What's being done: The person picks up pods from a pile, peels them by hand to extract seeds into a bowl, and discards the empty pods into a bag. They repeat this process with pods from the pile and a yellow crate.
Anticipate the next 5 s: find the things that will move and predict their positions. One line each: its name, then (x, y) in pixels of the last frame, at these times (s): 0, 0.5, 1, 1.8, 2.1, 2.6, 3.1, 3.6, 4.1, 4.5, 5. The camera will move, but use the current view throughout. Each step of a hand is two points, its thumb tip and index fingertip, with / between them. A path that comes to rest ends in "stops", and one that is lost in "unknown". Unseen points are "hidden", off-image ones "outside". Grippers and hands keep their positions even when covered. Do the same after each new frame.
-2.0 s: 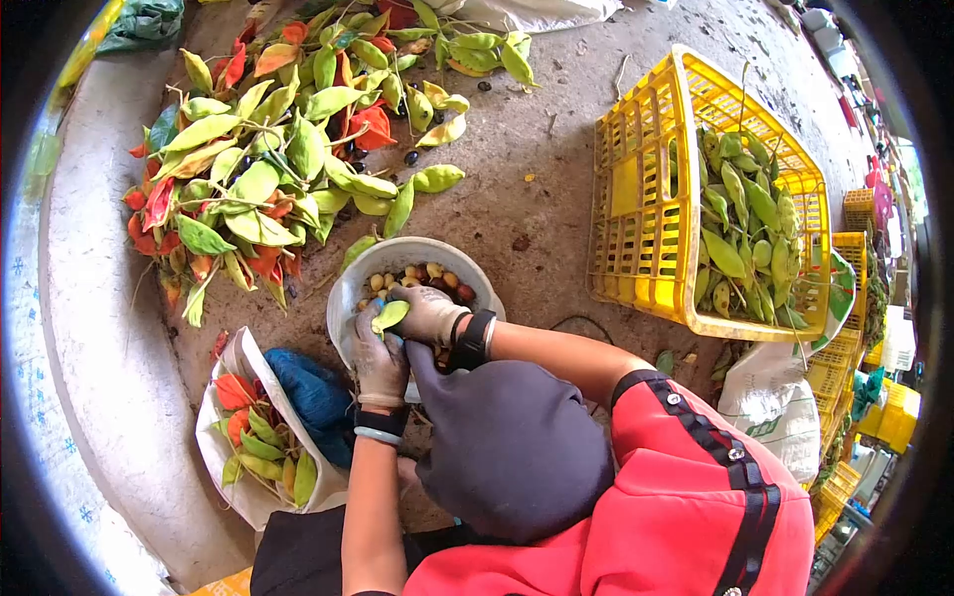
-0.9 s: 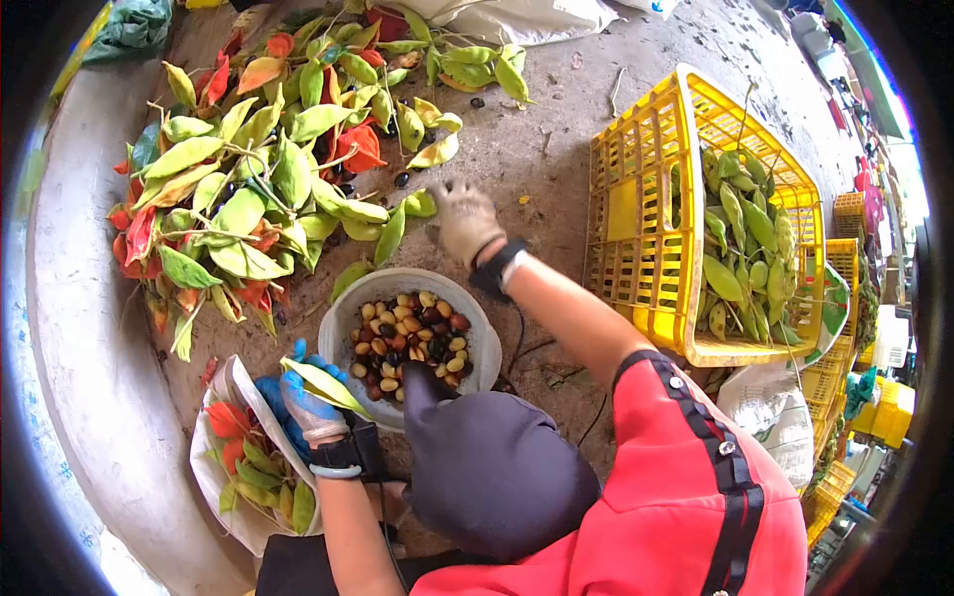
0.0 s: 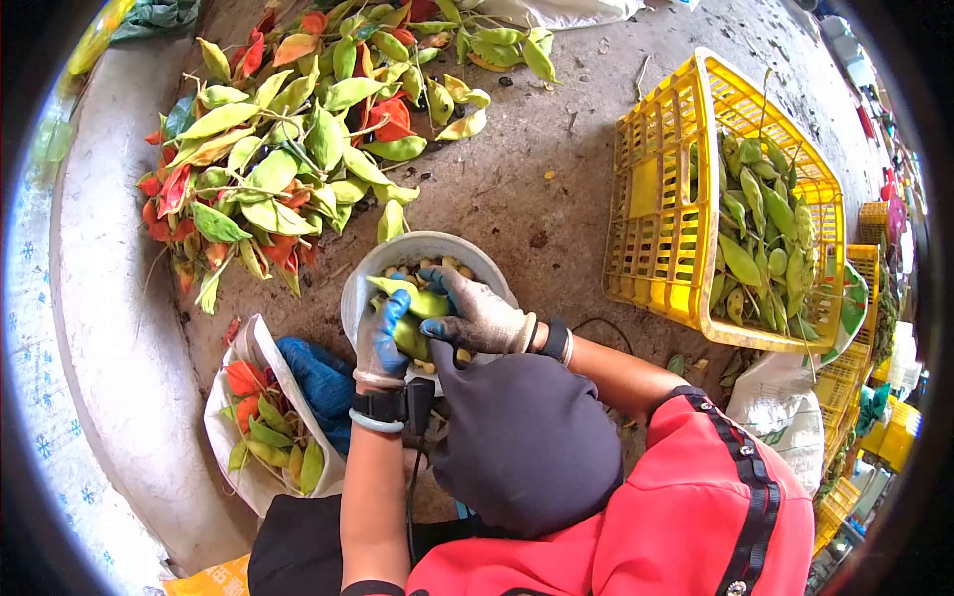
split green pod: (408, 337) (385, 309) hidden hidden hidden hidden hidden hidden hidden hidden hidden
plump green pod: (416, 298) (404, 289) (392, 296) (358, 296) (367, 274) (389, 290) (377, 303) (398, 314) (394, 297) (408, 297) (385, 294)
left hand: (398, 291)/(400, 271) (409, 292)/(394, 269) (412, 279)/(401, 287) (374, 272)/(374, 273) (381, 252)/(373, 261) (360, 272)/(381, 270) (387, 298)/(388, 294) (382, 301)/(387, 292) (395, 313)/(390, 299) (401, 319)/(400, 282) (383, 299)/(380, 284)
right hand: (429, 330)/(426, 285) (425, 308)/(423, 272) (414, 318)/(414, 296) (397, 299)/(401, 283) (391, 262)/(392, 261) (396, 271)/(398, 268) (400, 319)/(395, 312) (400, 288)/(392, 297) (405, 304)/(399, 301) (407, 295)/(396, 285) (396, 302)/(384, 279)

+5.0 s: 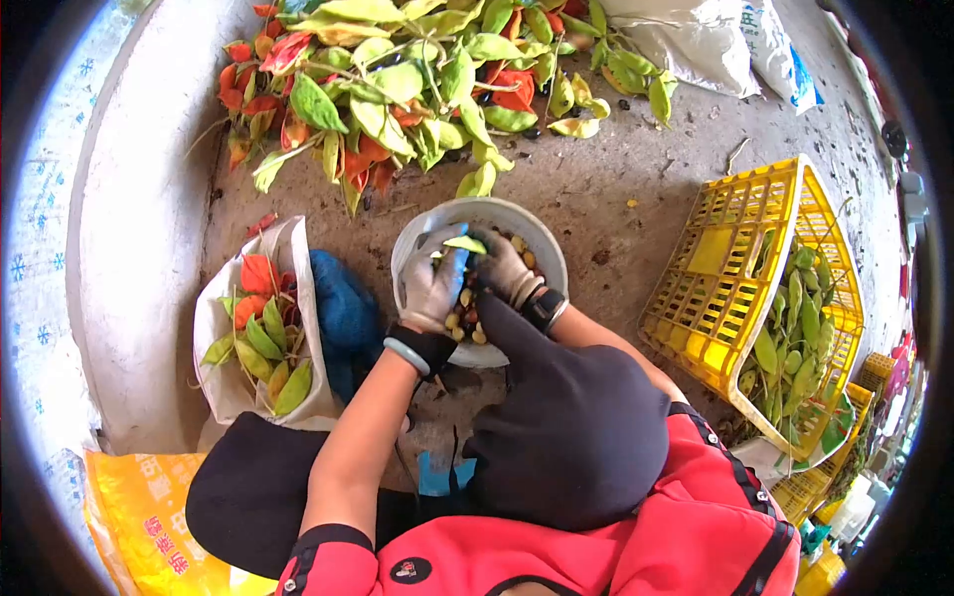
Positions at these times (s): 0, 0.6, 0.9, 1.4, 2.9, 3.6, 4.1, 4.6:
plump green pod: (464, 244) (311, 250) hidden hidden hidden hidden hidden hidden
white woven sack of husks: (261, 328) (261, 328) (261, 328) (261, 328) (261, 328) (271, 346) (171, 415) (155, 393)
left hand: (461, 247)/(463, 232) (297, 239)/(308, 235) (233, 328)/(225, 322) (256, 320)/(250, 301) (109, 395)/(99, 385) (206, 413)/(201, 404) (130, 473)/(131, 464) (142, 511)/(142, 502)
right hand: (463, 258)/(458, 232) (468, 287)/(456, 261) (451, 399)/(431, 389) (464, 373)/(445, 360) (640, 98)/(625, 87) (292, 272)/(317, 262) (103, 394)/(97, 383) (137, 337)/(134, 345)

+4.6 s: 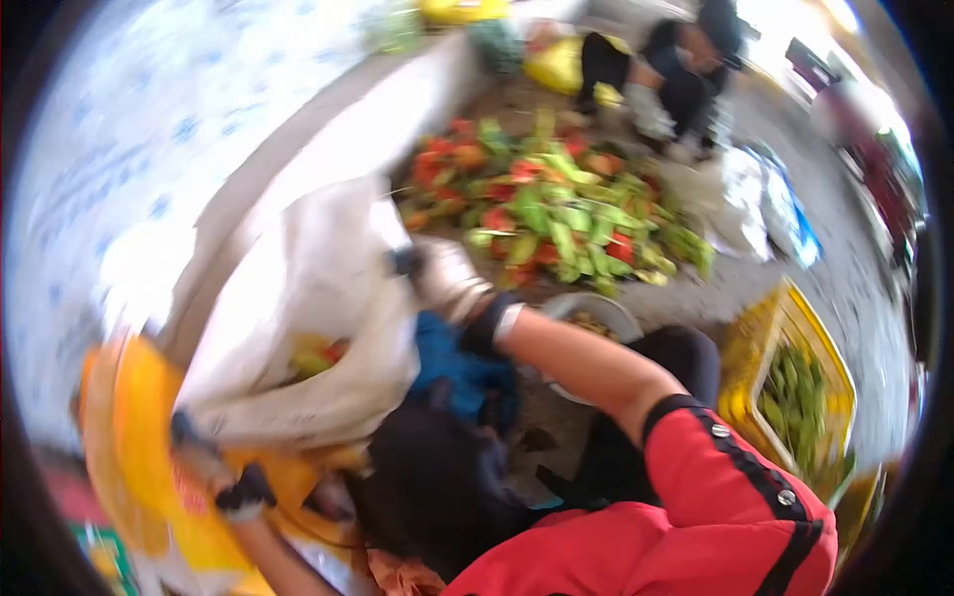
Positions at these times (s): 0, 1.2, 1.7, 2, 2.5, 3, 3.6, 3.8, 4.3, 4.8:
white woven sack of husks: (306, 328) (237, 353) stops
blue plastic bag: (459, 370) (435, 355) (365, 376) (394, 329) stops
stem with orange pod and small green pod: hidden hidden hidden hidden (438, 244) (509, 301) stops
left hand: (173, 416)/(173, 413) (421, 367)/(424, 352) (328, 376)/(315, 377) (427, 234)/(419, 237) (453, 245)/(459, 254) (377, 235)/(365, 224) (468, 213)/(468, 202) (471, 218)/(468, 207) (451, 261)/(458, 260) (564, 357)/(571, 351)
right hand: (401, 258)/(390, 261) (520, 365)/(519, 358) (501, 368)/(501, 365) (505, 330)/(502, 327) (529, 306)/(528, 304) (519, 315)/(519, 312) (512, 303)/(511, 300) (506, 292)/(505, 288) (518, 236)/(495, 241) (573, 268)/(567, 267)

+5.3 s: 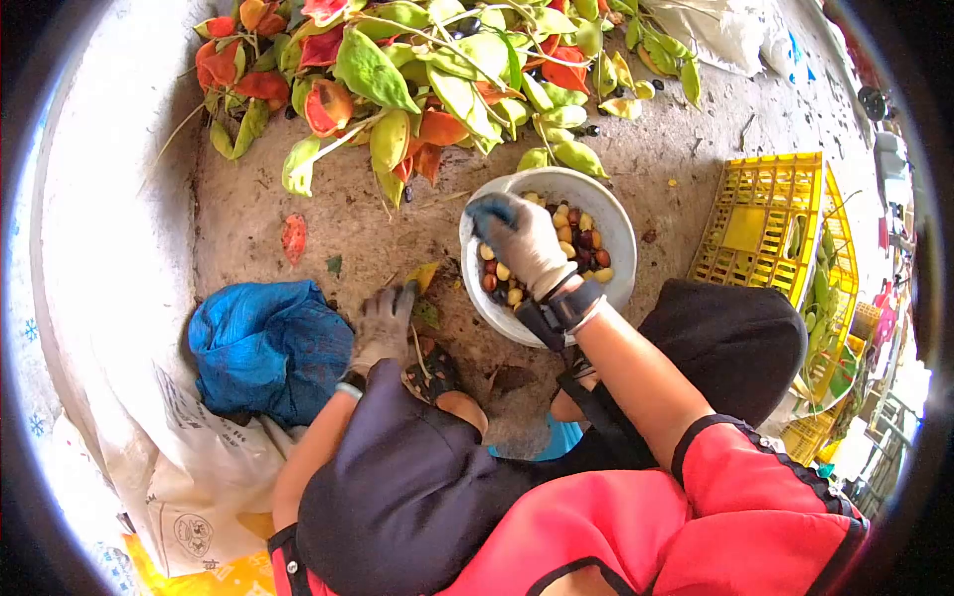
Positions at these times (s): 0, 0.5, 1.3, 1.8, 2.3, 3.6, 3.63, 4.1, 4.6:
stem with orange pod and small green pod: (423, 289) (399, 268) (451, 260) (476, 283) (486, 309) (484, 325) (484, 325) (479, 325) (474, 313)
left hand: (405, 325)/(405, 285) (376, 274)/(400, 265) (453, 276)/(456, 293) (472, 284)/(468, 294) (493, 302)/(489, 290) (482, 298)/(483, 287) (482, 298)/(483, 286) (472, 302)/(472, 286) (469, 281)/(458, 262)
right hand: (488, 222)/(478, 214) (455, 270)/(467, 201) (481, 295)/(489, 245) (546, 280)/(536, 258) (481, 294)/(475, 276) (487, 272)/(476, 272) (486, 272)/(473, 272) (484, 267)/(461, 271) (486, 280)/(472, 252)

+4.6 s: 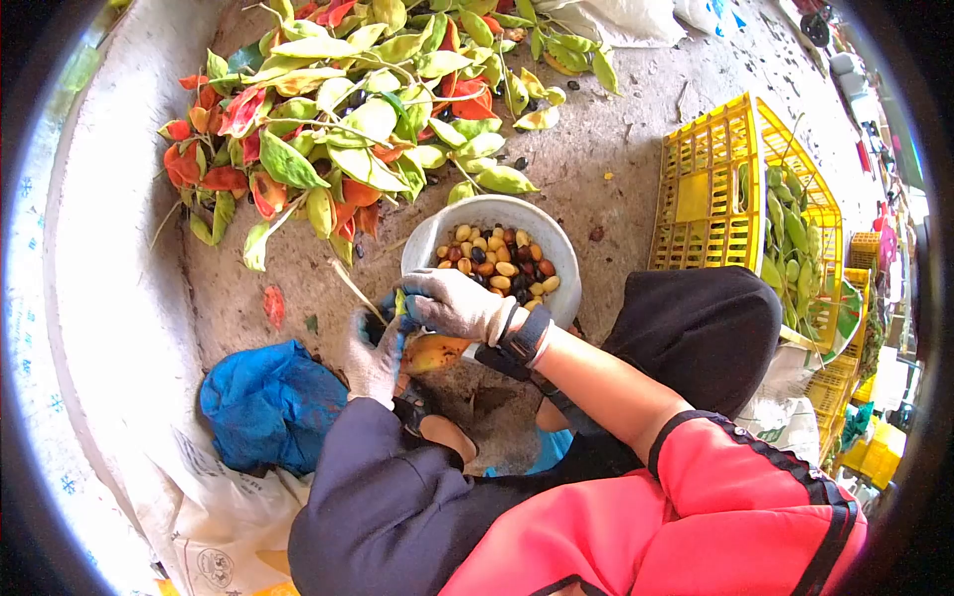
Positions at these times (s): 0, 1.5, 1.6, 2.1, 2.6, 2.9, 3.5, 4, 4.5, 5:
stem with orange pod and small green pod: (423, 343) (411, 339) (411, 342) (414, 347) (405, 330) (407, 324) (410, 325) (414, 328) (423, 308) (403, 311)
left hand: (399, 315)/(390, 301) (392, 327)/(399, 316) (391, 330)/(397, 317) (392, 331)/(394, 321) (380, 324)/(394, 309) (383, 313)/(399, 303) (399, 311)/(399, 314) (403, 319)/(393, 331) (390, 311)/(395, 299) (418, 324)/(403, 302)
right hand: (408, 312)/(399, 290) (417, 338)/(397, 309) (414, 345)/(396, 313) (417, 340)/(405, 315) (421, 339)/(412, 316) (412, 331)/(408, 308) (413, 320)/(413, 303) (425, 323)/(419, 304) (427, 310)/(418, 287) (412, 302)/(410, 307)

